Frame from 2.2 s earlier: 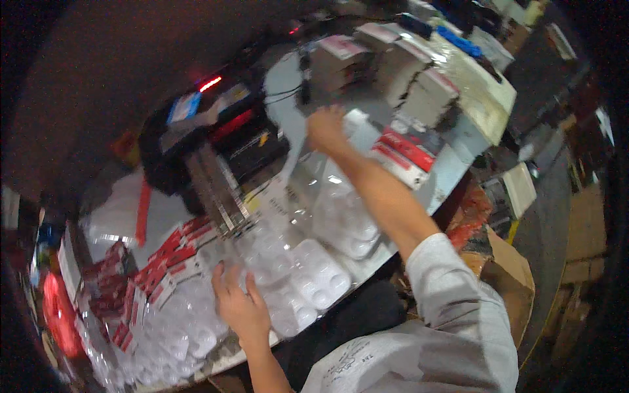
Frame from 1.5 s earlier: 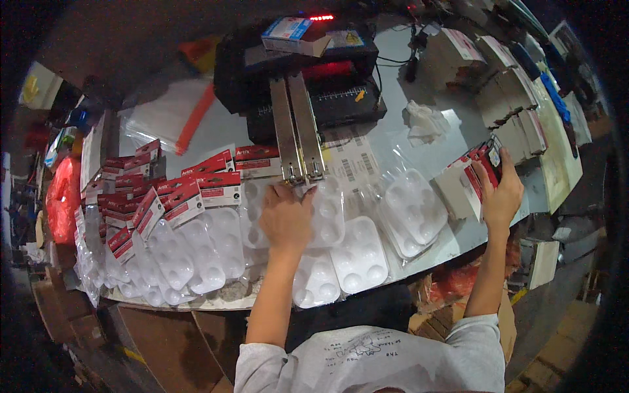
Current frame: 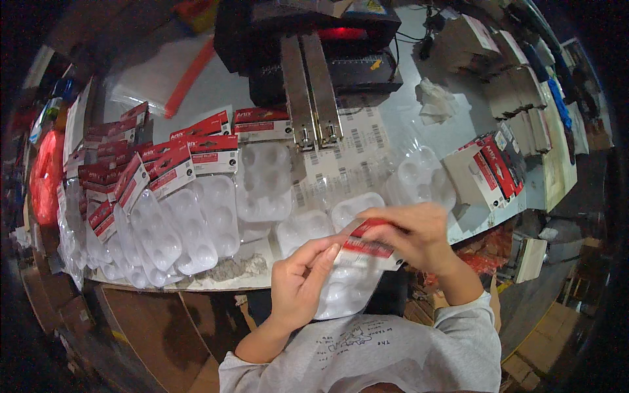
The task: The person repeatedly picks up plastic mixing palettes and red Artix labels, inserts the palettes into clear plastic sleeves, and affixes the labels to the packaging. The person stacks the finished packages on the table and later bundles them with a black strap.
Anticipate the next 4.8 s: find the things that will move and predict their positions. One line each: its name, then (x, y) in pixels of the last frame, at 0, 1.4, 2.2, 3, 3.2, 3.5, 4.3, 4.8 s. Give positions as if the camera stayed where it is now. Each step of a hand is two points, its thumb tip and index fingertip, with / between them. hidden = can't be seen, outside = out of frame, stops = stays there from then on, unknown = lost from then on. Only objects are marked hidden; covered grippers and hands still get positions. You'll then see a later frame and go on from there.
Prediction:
bagged white mixing palette: (349, 288) (347, 280) (331, 269) (333, 269) (329, 268) (325, 268) (325, 258) (319, 211)
red Artix label: (369, 243) (358, 224) (323, 203) (324, 201) (324, 203) (323, 205) (318, 190) (303, 144)
left hand: (333, 250)/(342, 238) (334, 245)/(334, 237) (290, 223)/(303, 230) (290, 227)/(305, 230) (289, 224)/(302, 234) (286, 222)/(300, 223) (279, 212)/(291, 222) (280, 164)/(287, 172)
right hand: (366, 239)/(365, 215) (360, 211)/(369, 204) (365, 239)/(362, 237) (378, 217)/(366, 213) (376, 218)/(368, 224) (373, 223)/(366, 227) (362, 212)/(358, 220) (351, 156)/(343, 166)

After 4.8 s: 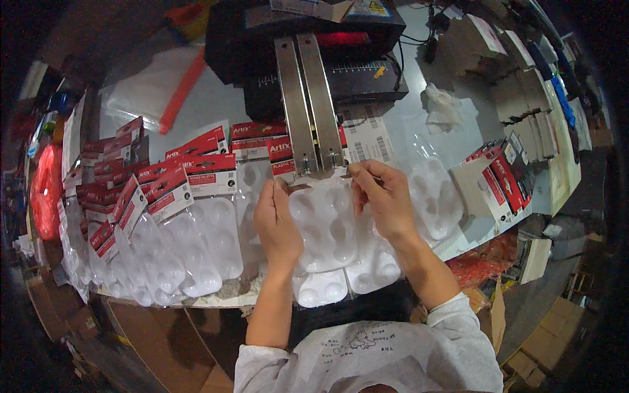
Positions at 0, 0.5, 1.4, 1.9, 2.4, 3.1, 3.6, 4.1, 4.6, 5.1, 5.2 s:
bagged white mixing palette: (322, 228) (210, 218) (238, 149) stops
red Artix label: (305, 157) (171, 176) (219, 131) stops
bagged white mixing palette: (319, 283) (319, 283) (375, 264) (360, 304) (349, 303) (327, 266) (329, 248) (322, 256) (188, 204) stops
red Artix label: hidden (501, 165) (500, 175) (382, 243) (363, 248) (314, 194) (311, 183) (311, 178) (155, 168) stops
bagged white mixing palette: hidden hidden hidden (305, 251) (305, 251) (305, 251) (305, 251) (305, 251) (305, 251) (343, 259) (350, 261)
left hand: (280, 184)/(288, 190) (178, 200)/(155, 195) (326, 233)/(320, 233) (345, 268)/(353, 262) (337, 264)/(337, 264) (282, 219)/(290, 226) (278, 200)/(286, 212) (270, 207)/(273, 207) (283, 244)/(281, 218) (323, 245)/(300, 232) (326, 239)/(296, 225)
right hand: (355, 173)/(347, 182) (498, 161)/(520, 144) (481, 182)/(518, 157) (379, 245)/(384, 222) (360, 252)/(364, 239) (360, 209)/(356, 224) (356, 186)/(349, 192) (370, 180)/(363, 181) (308, 254)/(321, 220) (339, 240)/(351, 208) (342, 242)/(353, 209)

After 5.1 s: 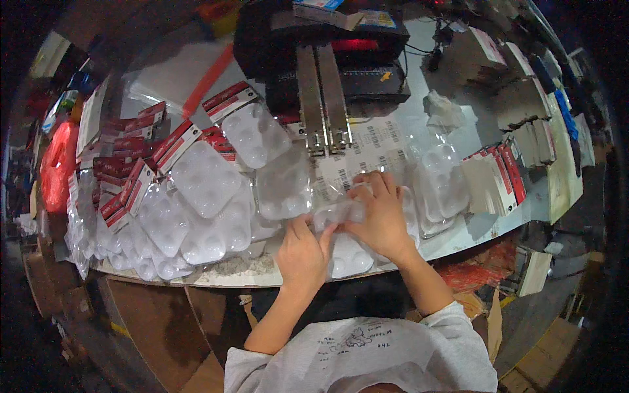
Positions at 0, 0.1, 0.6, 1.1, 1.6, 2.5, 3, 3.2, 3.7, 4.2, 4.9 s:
bagged white mixing palette: (344, 241) (350, 243) (324, 270) (325, 243) (315, 238) (336, 260) (323, 258) (321, 257) (328, 225) (309, 238) (175, 206)
red Artix label: hidden hidden hidden (510, 164) (520, 188) (350, 201) (321, 192) (322, 193) (317, 155) (306, 165) (187, 140)
bagged white mixing palette: hidden hidden hidden hidden (314, 263) hidden hidden hidden hidden hidden (323, 243)
left hand: (326, 232)/(305, 217) (330, 226)/(302, 211) (297, 248)/(288, 236) (298, 225)/(292, 224) (283, 221)/(290, 215) (312, 224)/(311, 225) (286, 218)/(295, 221) (286, 215)/(293, 223) (287, 177)/(291, 193) (265, 190)/(266, 193) (306, 217)/(301, 217)
right hand: (341, 227)/(355, 198) (344, 229)/(356, 198) (345, 247)/(354, 209) (504, 169)/(521, 156) (507, 178)/(526, 170) (358, 197)/(365, 185) (369, 219)/(363, 227) (367, 220)/(363, 227) (362, 168)/(355, 175) (427, 156)/(427, 140) (496, 171)/(520, 157)

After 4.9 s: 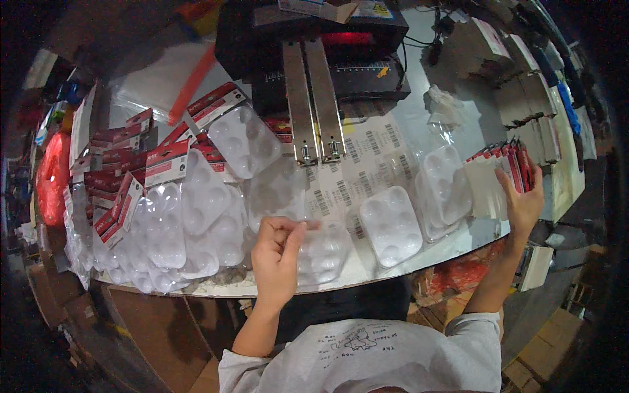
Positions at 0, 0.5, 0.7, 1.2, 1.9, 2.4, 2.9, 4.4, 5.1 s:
bagged white mixing palette: (319, 253) (340, 286) (340, 283) (325, 271) (321, 219) (183, 239) (172, 229) stops
red Artix label: (520, 169) (361, 227) (357, 224) (328, 208) (305, 153) (158, 177) (166, 167) stops
bagged white mixing palette: (391, 226) (391, 226) (391, 226) (391, 226) (391, 226) (391, 226) (385, 230) (322, 254) (268, 290)
red Artix label: hidden hidden hidden hidden hidden (515, 159) (518, 166) (318, 190) (256, 216)
left hand: (301, 228)/(296, 228) (320, 247)/(323, 244) (324, 244)/(326, 245) (291, 227)/(300, 237) (275, 172)/(282, 183) (132, 217)/(127, 208) (350, 210)/(337, 208) (283, 215)/(290, 223) (212, 229)/(218, 229)
right hand: (500, 173)/(525, 157) (349, 224)/(362, 211) (351, 225)/(361, 210) (369, 229)/(371, 233) (356, 166)/(349, 172) (512, 163)/(526, 154) (500, 168)/(521, 156) (362, 207)/(360, 220) (513, 160)/(501, 153)

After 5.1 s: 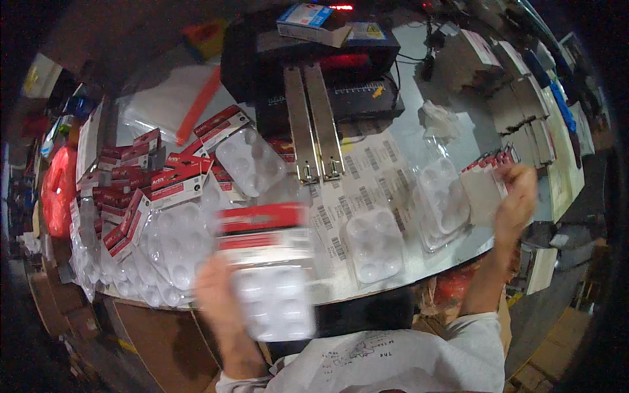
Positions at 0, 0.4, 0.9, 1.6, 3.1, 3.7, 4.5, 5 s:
bagged white mixing palette: (274, 302) (181, 234) stops
red Artix label: (262, 233) (186, 173) stops
bagged white mixing palette: (374, 246) (374, 246) (374, 246) (361, 276) (348, 288) (329, 282) (328, 243) (321, 263)
red Artix label: hidden (508, 169) (510, 169) (413, 222) (361, 239) (327, 224) (312, 181) (319, 195)
left hand: (220, 245)/(226, 244) (331, 235)/(324, 231) (339, 233)/(332, 233) (347, 258)/(346, 243) (332, 256)/(330, 260) (291, 244)/(301, 249) (284, 202)/(292, 213) (284, 218)/(286, 227)
right hand: (505, 166)/(493, 161) (495, 181)/(516, 157) (495, 180)/(516, 154) (398, 246)/(403, 202) (355, 252)/(359, 231) (369, 241)/(372, 249) (355, 191)/(352, 195) (396, 177)/(387, 195)

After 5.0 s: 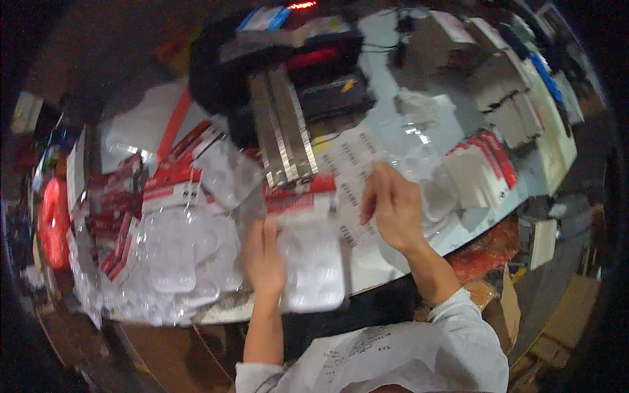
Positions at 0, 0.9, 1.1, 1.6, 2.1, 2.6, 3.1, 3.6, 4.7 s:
bagged white mixing palette: (310, 265) (165, 194) (165, 194) (165, 194) (165, 194) (165, 194) (165, 194) (165, 194) hidden
bagged white mixing palette: (430, 184) (357, 227) (346, 245) (349, 246) (345, 290) (335, 287) (314, 281) (305, 236) (178, 260)
red Artix label: hidden hidden hidden (489, 149) (351, 241) (326, 239) (301, 222) (280, 175) (155, 205)
bagged white mixing palette: hidden hidden hidden hidden (327, 226) (327, 226) (327, 226) (327, 226) (344, 283)
left hand: (268, 225)/(272, 233) (346, 255)/(328, 230) (317, 244)/(290, 234) (320, 219)/(302, 220) (319, 259)/(329, 257) (314, 260)/(315, 265) (273, 250)/(285, 253) (261, 201)/(271, 211) (317, 253)/(320, 252)
right hand: (373, 171)/(368, 190) (354, 278)/(370, 234) (426, 217)/(472, 170) (486, 161)/(500, 132) (366, 236)/(366, 206) (337, 243)/(338, 225) (353, 236)/(354, 244) (335, 182)/(330, 191) (336, 229)/(347, 199)

